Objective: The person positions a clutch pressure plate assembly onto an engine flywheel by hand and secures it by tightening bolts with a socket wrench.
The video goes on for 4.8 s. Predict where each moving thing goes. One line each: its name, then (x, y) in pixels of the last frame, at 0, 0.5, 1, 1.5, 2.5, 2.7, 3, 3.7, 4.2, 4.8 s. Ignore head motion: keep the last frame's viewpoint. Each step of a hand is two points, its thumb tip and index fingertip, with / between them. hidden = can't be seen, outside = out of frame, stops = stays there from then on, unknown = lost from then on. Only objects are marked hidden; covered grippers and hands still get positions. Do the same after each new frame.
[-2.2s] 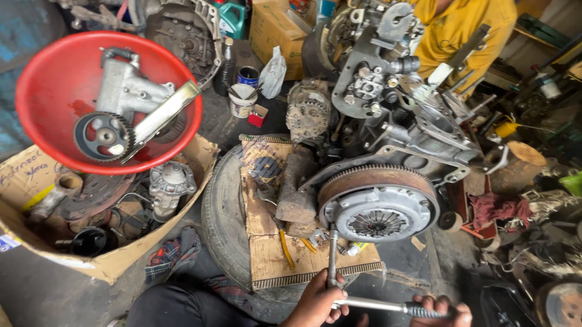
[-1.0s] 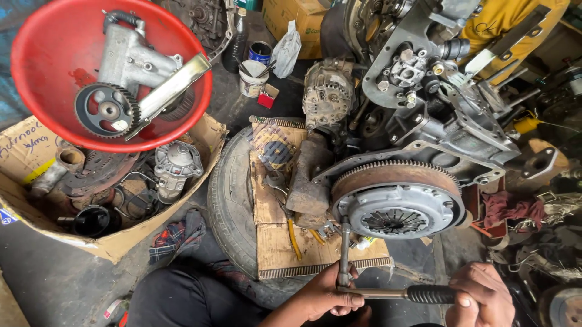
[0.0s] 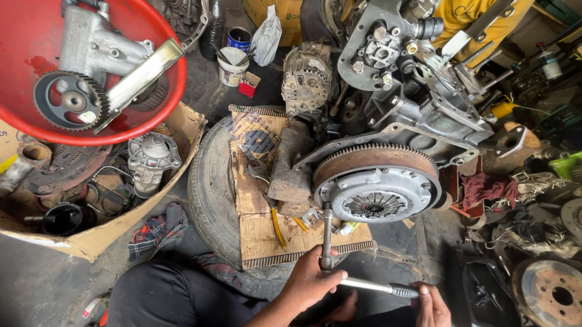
ratchet socket wrench with extension: (358, 283) (351, 286) (349, 290) (357, 281) (356, 273) (361, 274) (354, 278) (324, 265) (360, 273) (356, 273)
left hand: (344, 275)/(336, 256) (343, 276)/(333, 257) (330, 286)/(326, 271) (323, 271)/(329, 253) (318, 269)/(337, 232) (332, 274)/(335, 228) (344, 278)/(316, 216) (347, 274)/(325, 224) (355, 290)/(339, 246) (338, 279)/(323, 243)
right hand: (424, 288)/(413, 287) (384, 291)/(379, 295) (403, 287)/(396, 286) (464, 294)/(455, 289) (482, 261)/(477, 258) (488, 257)/(470, 254) (421, 276)/(408, 276) (322, 284)/(318, 265) (457, 291)/(441, 260) (443, 291)/(427, 262)

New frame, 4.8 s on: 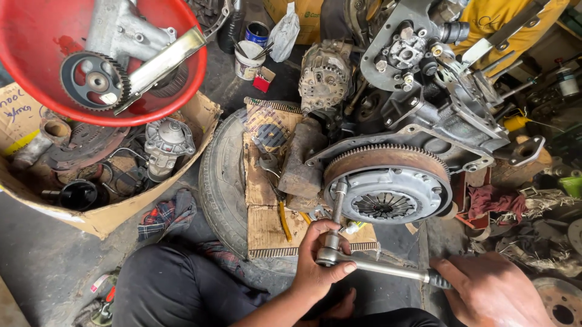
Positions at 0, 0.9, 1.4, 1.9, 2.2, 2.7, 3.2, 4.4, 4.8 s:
ratchet socket wrench with extension: (371, 266) (334, 259) (380, 265) (375, 265) (368, 266) (337, 263) (335, 256) (423, 271) (385, 261)
left hand: (357, 268)/(342, 233) (362, 259)/(350, 246) (373, 280)/(361, 248) (358, 266)/(351, 248) (359, 269)/(350, 242) (361, 263)/(346, 236) (364, 259)/(351, 243) (410, 250)/(397, 239) (436, 269)/(410, 228)
right hand: (457, 292)/(442, 263) (327, 262)/(329, 251) (448, 276)/(444, 251) (440, 275)/(442, 254) (412, 273)/(422, 267) (349, 275)/(347, 269) (336, 268)/(341, 262) (455, 289)/(465, 270) (380, 279)/(380, 267)

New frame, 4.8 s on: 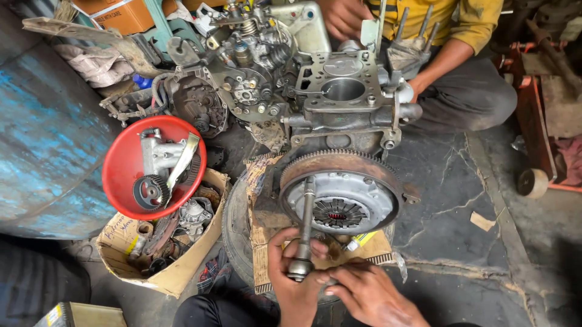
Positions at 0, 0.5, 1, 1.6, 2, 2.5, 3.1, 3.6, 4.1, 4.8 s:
ratchet socket wrench with extension: (306, 272) (320, 275) (307, 267) (350, 273) (304, 270) (333, 280) (320, 278) (321, 279) (321, 280) (313, 273)
left hand: (335, 268)/(304, 236) (324, 261)/(311, 239) (343, 265)/(309, 228) (344, 277)/(321, 243) (332, 263)/(312, 240) (328, 276)/(309, 245) (277, 242)/(314, 228) (298, 232)/(315, 235) (290, 235)/(307, 222) (321, 272)/(306, 224)
right hand: (333, 292)/(332, 280) (349, 294)/(348, 277) (339, 296)/(332, 271) (395, 287)/(395, 271) (308, 294)/(295, 275) (391, 299)/(383, 275) (367, 299)/(362, 278) (363, 302)/(359, 281) (366, 302)/(362, 282) (331, 305)/(324, 281)

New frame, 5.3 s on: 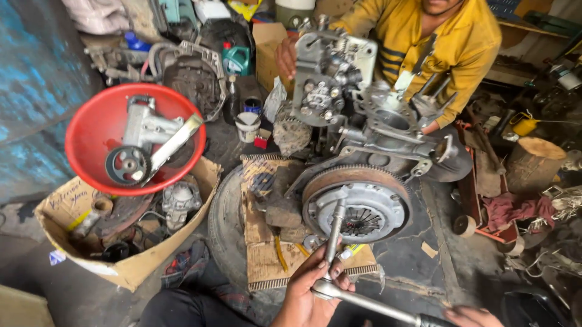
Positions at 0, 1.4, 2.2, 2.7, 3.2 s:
ratchet socket wrench with extension: (359, 300) (334, 315) (386, 282) (380, 270) (398, 267)
left hand: (323, 265)/(339, 240) (334, 280)/(342, 271) (383, 280)/(382, 236) (364, 263)/(371, 225) (345, 279)/(345, 223)
right hand: (464, 325)/(452, 300) outside/(333, 326) (405, 309)/(426, 283) (424, 278)/(412, 259) (457, 210)/(446, 199)

